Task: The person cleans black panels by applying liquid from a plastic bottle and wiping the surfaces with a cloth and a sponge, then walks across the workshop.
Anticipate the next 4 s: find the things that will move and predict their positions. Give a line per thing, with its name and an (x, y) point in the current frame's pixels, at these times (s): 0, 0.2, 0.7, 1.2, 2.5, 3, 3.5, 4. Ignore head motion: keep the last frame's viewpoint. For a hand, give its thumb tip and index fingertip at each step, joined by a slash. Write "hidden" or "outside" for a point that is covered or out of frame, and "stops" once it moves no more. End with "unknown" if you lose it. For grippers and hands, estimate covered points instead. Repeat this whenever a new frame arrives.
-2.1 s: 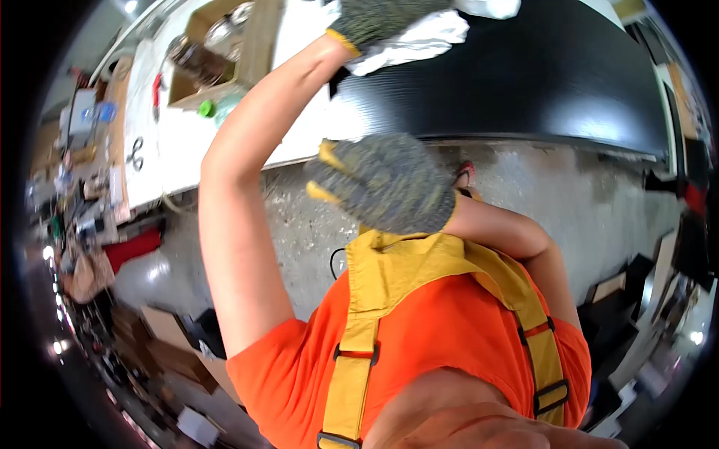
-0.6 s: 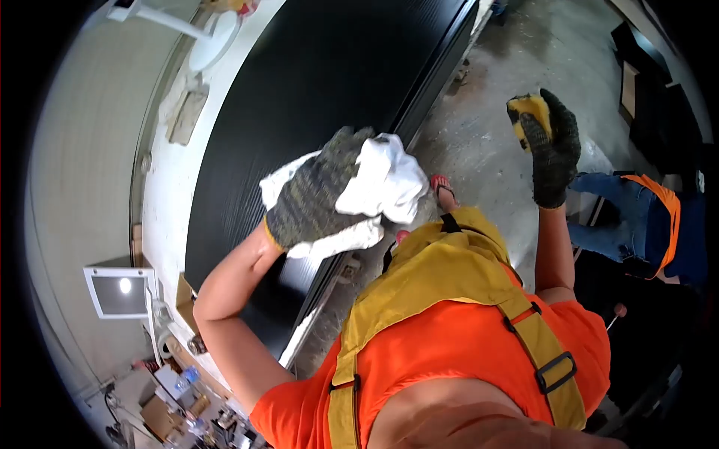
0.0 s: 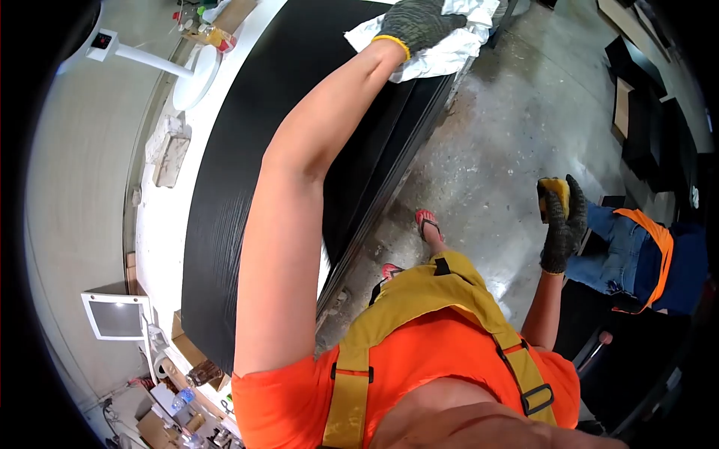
white cloth: (444, 45) (445, 66) (368, 215) (444, 60) (266, 421) (207, 365) (185, 292) (239, 103)
stained yellow sponge: (553, 196) (548, 184) (520, 167) (550, 176) (327, 130) (332, 126) (321, 150) (314, 154)
black wood-grain panel: (286, 140) (286, 140) (286, 140) (286, 140) (277, 259) (271, 254) (250, 255) (276, 175)
left hand: (464, 18)/outside (465, 61)/(447, 28) (378, 221)/(387, 176) (465, 33)/(441, 10) (255, 427)/(253, 424) (217, 369)/(209, 364) (180, 288)/(175, 288) (243, 89)/(229, 95)
right hand: (554, 195)/(569, 178) (549, 183)/(567, 164) (517, 169)/(537, 143) (550, 174)/(566, 152) (320, 138)/(319, 104) (321, 134)/(327, 103) (313, 151)/(313, 109) (314, 175)/(307, 125)

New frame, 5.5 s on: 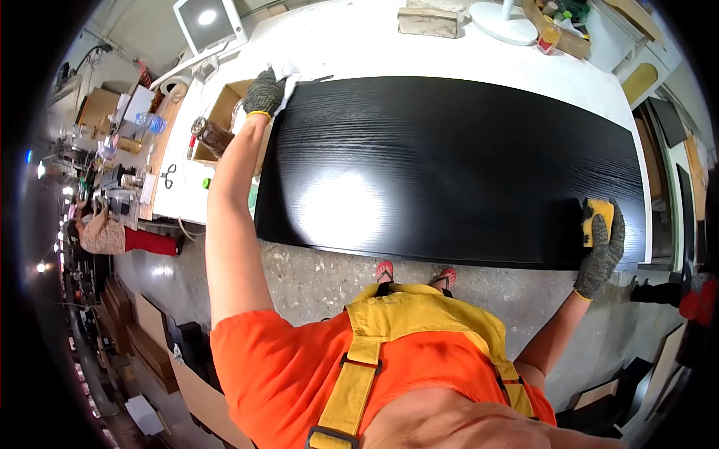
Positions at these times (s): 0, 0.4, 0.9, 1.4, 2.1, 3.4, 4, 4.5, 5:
white cloth: (283, 85) (307, 101) (467, 95) (634, 146) (637, 237) (280, 111) (307, 96) (405, 59) (574, 33)
stained yellow sponge: (597, 221) (597, 220) (603, 221) (610, 236) (629, 288) (644, 194) (630, 334) (611, 383) (607, 381)
black wood-grain panel: (455, 168) (461, 173) (517, 176) (517, 176) (517, 176) (482, 184) (488, 242) (511, 261) (579, 247)
left hand: (286, 77)/(271, 69) (285, 88)/(279, 76) (479, 97)/(464, 80) (643, 159)/(633, 129) (636, 256)/(651, 228) (285, 108)/(278, 104) (318, 80)/(313, 75) (410, 53)/(413, 50) (585, 40)/(570, 23)
right hand: (600, 215)/(610, 202) (600, 215)/(610, 201) (597, 220)/(617, 207) (602, 242)/(619, 218) (625, 305)/(634, 265) (650, 190)/(650, 190) (636, 341)/(638, 334) (614, 390)/(618, 387) (609, 386)/(609, 382)

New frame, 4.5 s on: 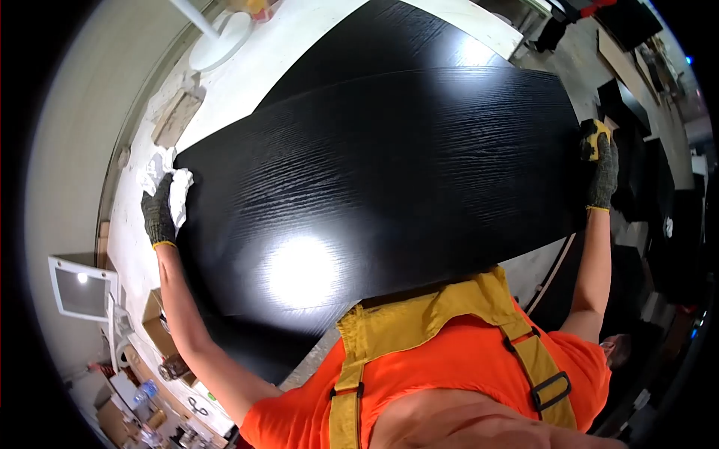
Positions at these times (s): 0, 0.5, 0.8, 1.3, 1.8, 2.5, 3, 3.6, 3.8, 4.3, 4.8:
white cloth: (169, 185) (209, 11) outside outside outside (398, 6) outside (492, 23) (527, 53) outside (302, 56)
stained yellow sponge: (595, 139) (593, 135) (597, 125) (591, 163) (586, 153) (536, 70) (535, 56) (518, 54) (555, 68) (552, 56) (478, 14)
black wood-grain panel: (393, 185) (427, 103) (466, 44) (488, 63) (475, 46) (453, 32) stops
left hand: (165, 179)/(166, 173) (216, 4)/(202, 9) outside outside outside (413, 9)/(401, 3) outside (502, 34)/(490, 13) (531, 66)/(531, 54) outside (313, 52)/(278, 51)
right hand: (605, 140)/(605, 133) (599, 136)/(595, 133) (602, 123)/(596, 119) (593, 158)/(589, 156) (588, 144)/(585, 148) (545, 66)/(538, 65) (541, 53)/(540, 55) (518, 56)/(522, 53) (564, 69)/(555, 62) (564, 59)/(556, 50) (495, 14)/(476, 4)

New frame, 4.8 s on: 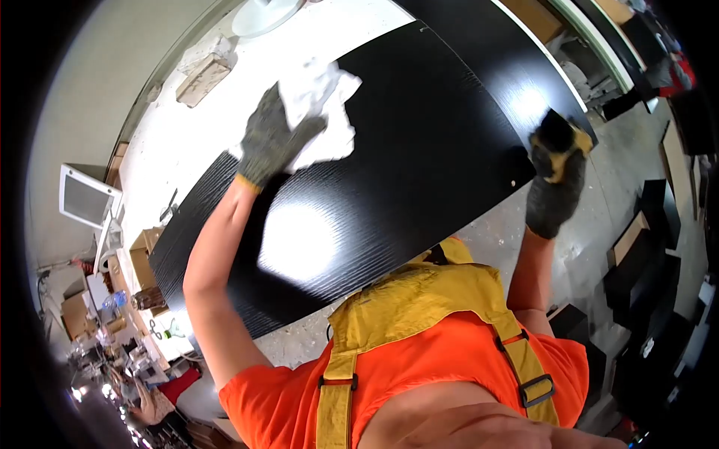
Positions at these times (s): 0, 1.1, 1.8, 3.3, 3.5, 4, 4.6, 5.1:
white cloth: (317, 112) (327, 209) (155, 289) (183, 301) (174, 297) (181, 352) (174, 348) (201, 294)
stained yellow sponge: (559, 144) (601, 200) (580, 195) (267, 263) (250, 275) (152, 305) (142, 348) (188, 284)
left hand: (327, 119)/(296, 89) (329, 237)/(291, 191) (156, 285)/(154, 295) (191, 302)/(170, 292) (180, 290)/(163, 284) (161, 346)/(142, 328) (152, 357)/(145, 340) (190, 286)/(193, 285)
right hand: (578, 160)/(566, 126) (614, 209)/(613, 189) (603, 208)/(600, 178) (256, 266)/(254, 230) (232, 271)/(235, 246) (171, 306)/(149, 301) (169, 352)/(146, 319) (205, 303)/(183, 289)

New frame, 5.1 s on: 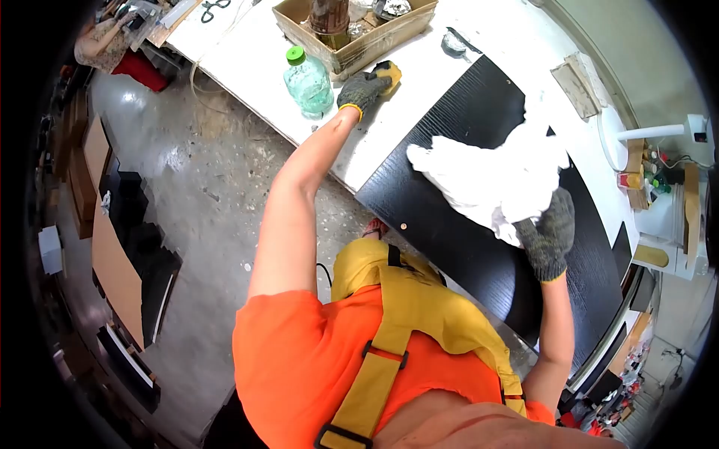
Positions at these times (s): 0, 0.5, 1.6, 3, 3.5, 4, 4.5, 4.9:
white cloth: (494, 180) (515, 176) (590, 259) (574, 378) (585, 332) (580, 325) (601, 345) (596, 348)
green-capped plastic bottle: (308, 84) (308, 84) (308, 44) (618, 261) (609, 288) (602, 319) (610, 328) (621, 346)
left hand: (390, 84)/(374, 80) (369, 98)/(348, 85) (311, 58)/(304, 40) (605, 277)/(617, 235) (593, 303)/(603, 269) (585, 332)/(596, 301) (603, 334)/(620, 309) (621, 339)/(634, 341)
right hand: (517, 215)/(541, 188) (532, 216)/(555, 192) (584, 270)/(604, 250) (592, 386)/(607, 375) (582, 335)/(604, 321) (589, 327)/(611, 318) (607, 360)/(617, 345) (600, 365)/(612, 353)

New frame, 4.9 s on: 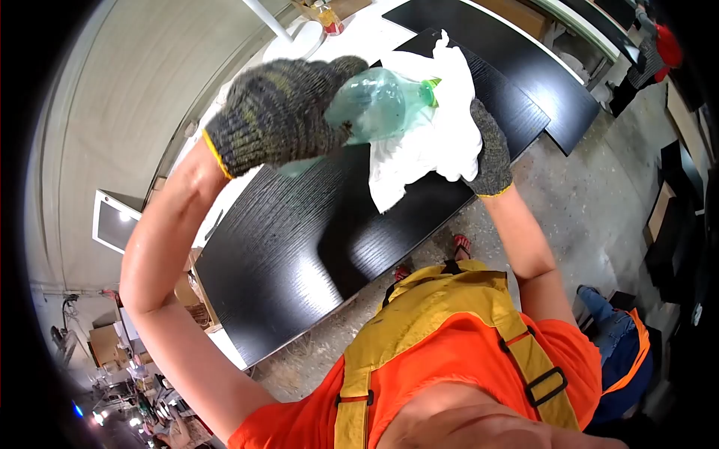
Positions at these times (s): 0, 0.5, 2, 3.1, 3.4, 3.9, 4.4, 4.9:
white cloth: (427, 129) (422, 145) (458, 40) (555, 137) (549, 110) (434, 41) (441, 52) (440, 38)
green-capped plastic bottle: (365, 110) (389, 90) (330, 102) (322, 102) (314, 102) (310, 100) stops
left hand: (341, 130)/(361, 68) (370, 68)/(408, 48) (348, 133)/(329, 107) (342, 128)/(325, 106) (334, 125)/(320, 107) (330, 124)/(312, 107) (331, 122)/(312, 106) (325, 121)/(305, 106)
right hand: (455, 118)/(441, 81) (429, 123)/(433, 77) (432, 47)/(434, 34) (552, 129)/(555, 119) (559, 118)/(560, 100) (417, 40)/(422, 29) (425, 50)/(425, 36) (422, 40)/(424, 29)

